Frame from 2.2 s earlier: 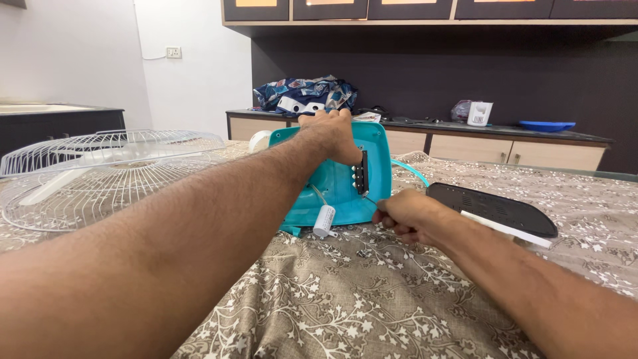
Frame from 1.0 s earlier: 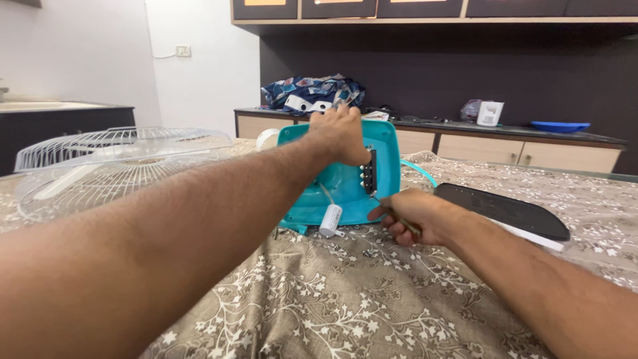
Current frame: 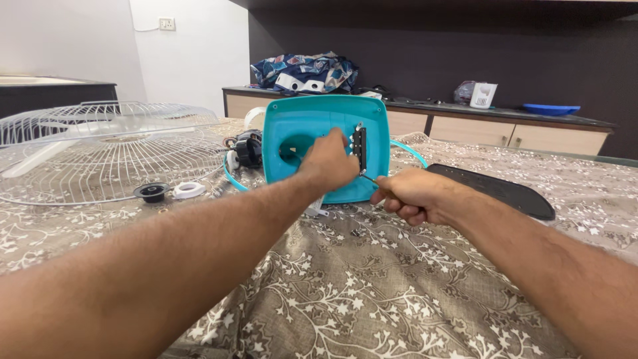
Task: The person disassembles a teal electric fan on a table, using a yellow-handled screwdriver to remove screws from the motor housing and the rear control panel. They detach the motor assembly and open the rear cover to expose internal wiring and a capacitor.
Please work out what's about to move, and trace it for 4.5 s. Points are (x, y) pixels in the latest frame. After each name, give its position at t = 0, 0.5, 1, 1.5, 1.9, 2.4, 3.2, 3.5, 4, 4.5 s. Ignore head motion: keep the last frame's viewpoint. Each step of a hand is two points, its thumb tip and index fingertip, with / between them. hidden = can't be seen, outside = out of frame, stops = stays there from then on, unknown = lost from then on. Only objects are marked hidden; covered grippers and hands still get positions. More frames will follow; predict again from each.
yellow-handled screwdriver: (380, 184) (386, 190) (378, 181) (379, 179) (376, 178) (376, 180) (375, 180) (368, 176) (376, 180) (372, 180)
left hand: (353, 158)/(343, 151) (366, 148)/(354, 163) stops
right hand: (380, 178)/(374, 204) (383, 182)/(372, 203) (377, 176)/(394, 197) (382, 178)/(390, 191) (377, 182)/(392, 188) (376, 176)/(388, 197) (376, 178)/(391, 195) (370, 180)/(390, 196) (378, 172)/(388, 199) (374, 180)/(382, 202)

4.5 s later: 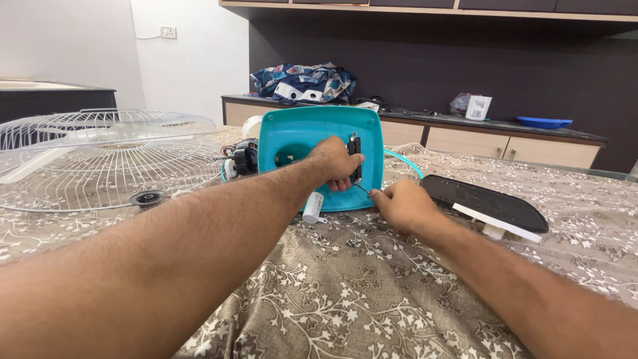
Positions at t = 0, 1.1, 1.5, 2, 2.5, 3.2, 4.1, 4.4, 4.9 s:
yellow-handled screwdriver: (368, 192) (395, 184) (383, 183) stops
left hand: (362, 157)/(348, 175) (358, 182)/(349, 195) (354, 185)/(339, 196) (352, 191)/(338, 189) (351, 190)/(343, 195) stops
right hand: (370, 192)/(378, 214) (386, 186)/(395, 187) (372, 185)/(376, 191) (372, 189)/(376, 192) stops

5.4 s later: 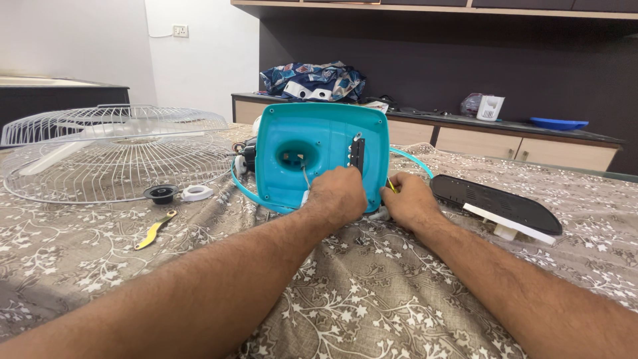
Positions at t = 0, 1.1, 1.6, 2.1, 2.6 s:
yellow-handled screwdriver: (392, 185) (396, 186) (400, 183) (396, 186) (406, 171)
left hand: (356, 194)/(348, 191) (360, 191)/(350, 191) (360, 164)/(343, 175) (361, 167)/(350, 169) (351, 164)/(344, 164)
right hand: (383, 191)/(388, 189) (385, 189)/(390, 198) (384, 183)/(392, 184) (383, 189)/(391, 189) (392, 170)/(398, 174)

